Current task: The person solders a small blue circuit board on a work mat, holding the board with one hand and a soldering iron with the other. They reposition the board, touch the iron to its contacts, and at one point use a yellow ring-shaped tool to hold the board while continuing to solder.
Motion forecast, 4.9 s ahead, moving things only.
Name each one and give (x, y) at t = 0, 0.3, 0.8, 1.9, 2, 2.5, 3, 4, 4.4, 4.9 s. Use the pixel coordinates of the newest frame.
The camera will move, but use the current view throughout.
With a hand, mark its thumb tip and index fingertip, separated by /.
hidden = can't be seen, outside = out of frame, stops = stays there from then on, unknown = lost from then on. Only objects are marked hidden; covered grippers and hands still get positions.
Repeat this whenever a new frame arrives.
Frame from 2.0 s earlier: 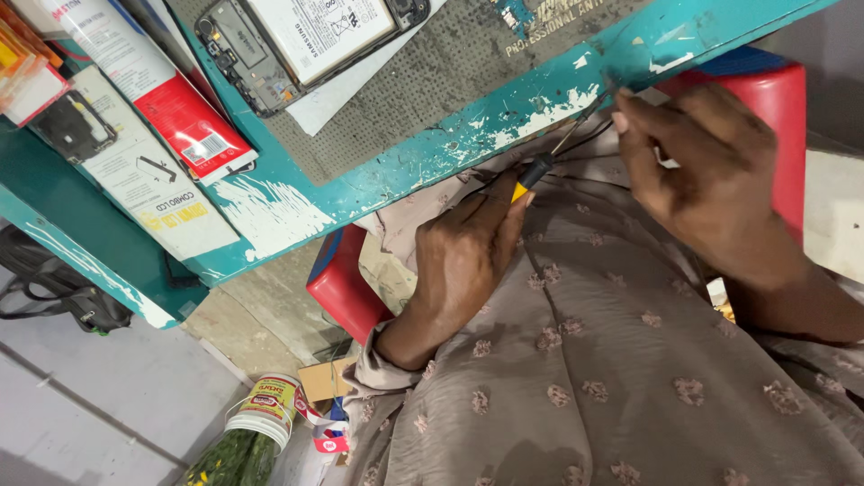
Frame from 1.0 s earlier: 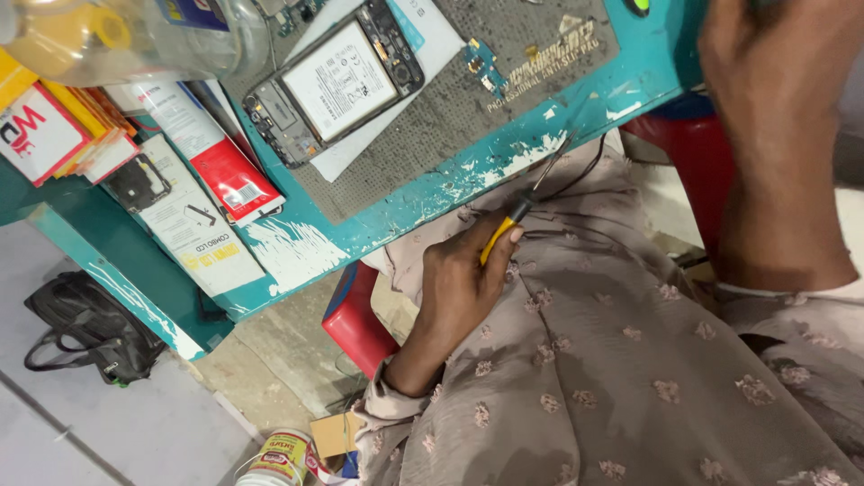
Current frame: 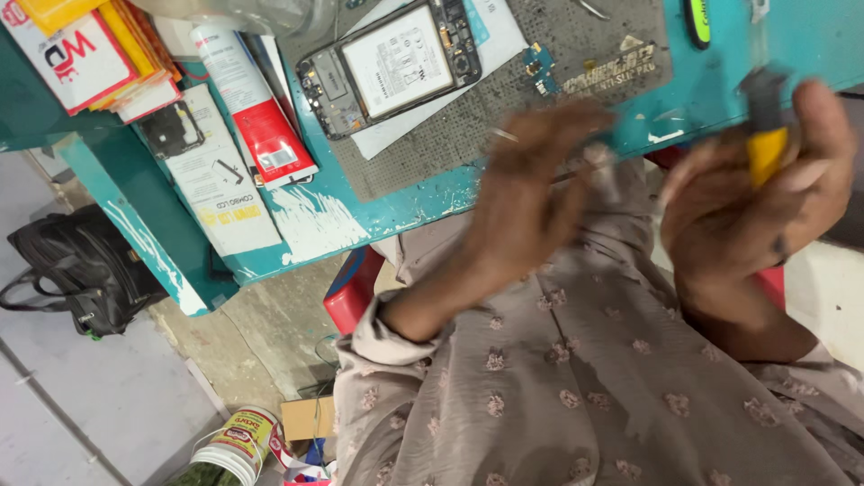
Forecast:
yellow-handled soldering iron: (765, 115) (807, 75) (856, 75) (665, 173) (641, 177) (628, 171) stops
small blue circuit board: (540, 70) (540, 70) (547, 66) (529, 86) stops
left hand: (590, 167)/(609, 112) (542, 88)/(524, 31) (542, 88)/(530, 39) (517, 98)/(511, 70) (517, 96)/(511, 68) (516, 92)/(512, 68) (516, 94)/(511, 73) (518, 96)/(509, 81) stops
right hand: (789, 206)/(790, 133) outside/(815, 75) outside/(845, 101) (650, 178)/(680, 160) (638, 174)/(656, 167) (617, 170)/(634, 161) (615, 173)/(632, 161) (610, 180)/(613, 171) (610, 179)/(613, 169) (616, 176)/(611, 171)

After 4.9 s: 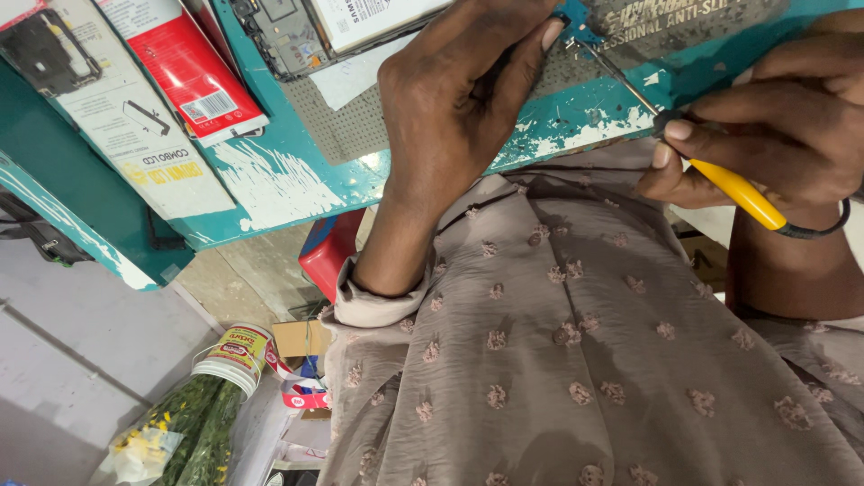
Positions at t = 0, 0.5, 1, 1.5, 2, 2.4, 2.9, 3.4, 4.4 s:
right hand: (662, 141)/(657, 134) (654, 156)/(664, 140) (653, 155)/(666, 140) (664, 139)/(668, 130) (666, 141)/(670, 132) (674, 142)/(681, 132) (658, 153)/(673, 136) (658, 152)/(673, 132) (660, 141)/(671, 128)

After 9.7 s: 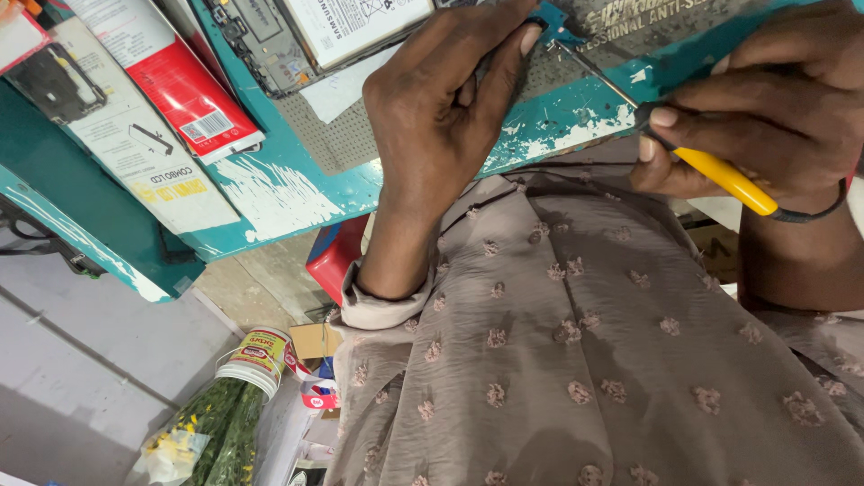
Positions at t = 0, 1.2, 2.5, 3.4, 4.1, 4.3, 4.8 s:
yellow-handled soldering iron: (660, 131) (675, 137) (668, 133) (666, 134) (835, 115) (766, 171) (760, 210)
small blue circuit board: (553, 23) (555, 25) (553, 24) (554, 24) (534, 113) (557, 150) (560, 185)
left hand: (528, 35)/outside (530, 36)/outside (528, 40)/outside (529, 36)/outside (486, 121)/(471, 112) (496, 160)/(474, 152) (499, 202)/(473, 190)
right hand: (657, 131)/(663, 125) (665, 150)/(672, 132) (655, 134)/(662, 121) (659, 131)/(669, 129) (673, 164)/(788, 106) (608, 165)/(693, 179) (617, 186)/(701, 215)

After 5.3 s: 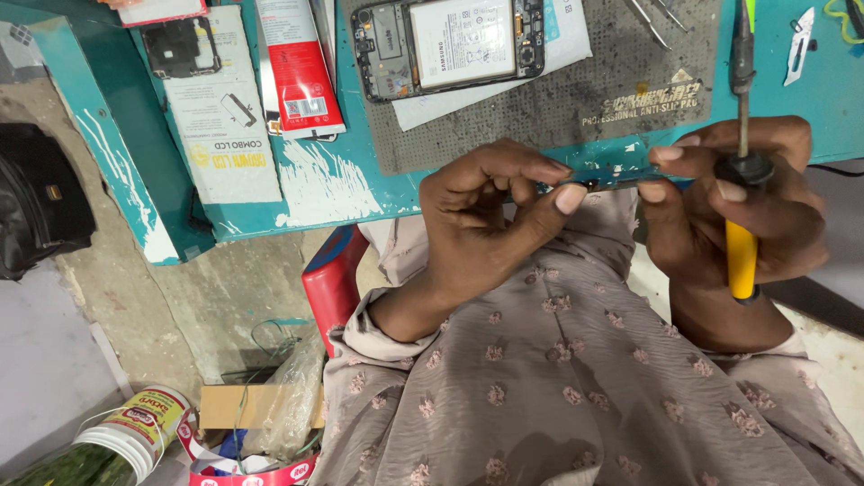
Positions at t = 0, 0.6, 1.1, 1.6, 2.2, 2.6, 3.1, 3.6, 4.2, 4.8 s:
yellow-handled soldering iron: (743, 186) (743, 170) (745, 158) (663, 220) (656, 214) (646, 208) (659, 198) (649, 196) (643, 194) (663, 189)
small blue circuit board: (614, 182) (627, 162) (610, 147) (601, 145) (597, 146) (585, 134) (578, 129) stops
left hand: (569, 199)/(554, 184) (575, 190)/(569, 156) (570, 174)/(561, 143) (567, 178)/(550, 151) (561, 179)/(553, 157) (557, 169)/(550, 151) (548, 159)/(542, 139) (548, 157)/(543, 137) (544, 158)/(539, 138) (545, 163)/(540, 144)
right hand: (645, 182)/(713, 178) (649, 181)/(717, 166) (657, 182)/(718, 161) (639, 245)/(690, 209) (638, 224)/(666, 211) (612, 228)/(650, 221) (637, 213)/(670, 196) (633, 211)/(659, 198) (610, 213)/(644, 206) (673, 216)/(676, 178)

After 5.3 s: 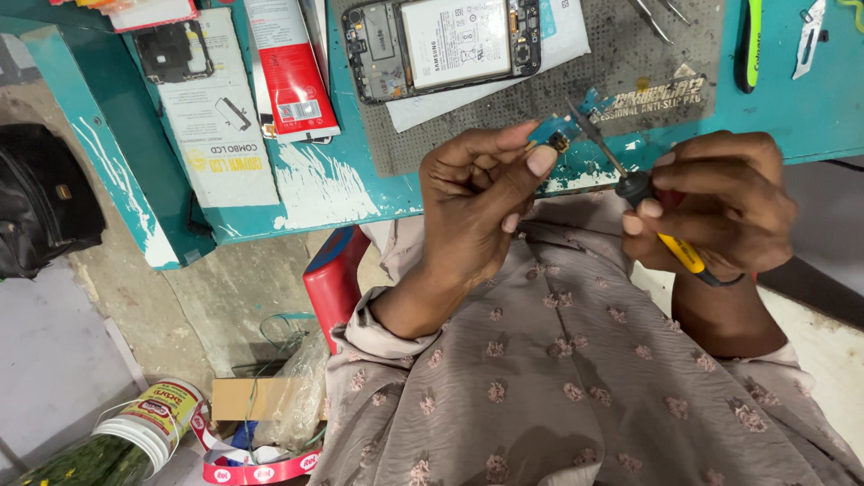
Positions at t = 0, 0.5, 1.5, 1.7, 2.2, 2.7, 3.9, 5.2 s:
yellow-handled soldering iron: (640, 194) (649, 195) (663, 189) (663, 189) (628, 185) (727, 77) (708, 120) (715, 110)
small blue circuit board: (568, 124) (573, 126) (573, 131) (573, 131) (566, 117) (618, 151) (609, 151) (609, 141)
left hand: (535, 162)/(529, 142) (540, 164)/(534, 145) (542, 168)/(536, 149) (542, 168)/(536, 149) (538, 152)/(530, 131) (575, 175)/(569, 161) (568, 154)/(561, 128) (557, 149)/(560, 148)
right hand: (604, 216)/(641, 210) (630, 209)/(661, 205) (669, 210)/(683, 185) (662, 209)/(678, 185) (600, 200)/(626, 206) (612, 171)/(708, 81) (640, 165)/(702, 126) (648, 149)/(715, 119)

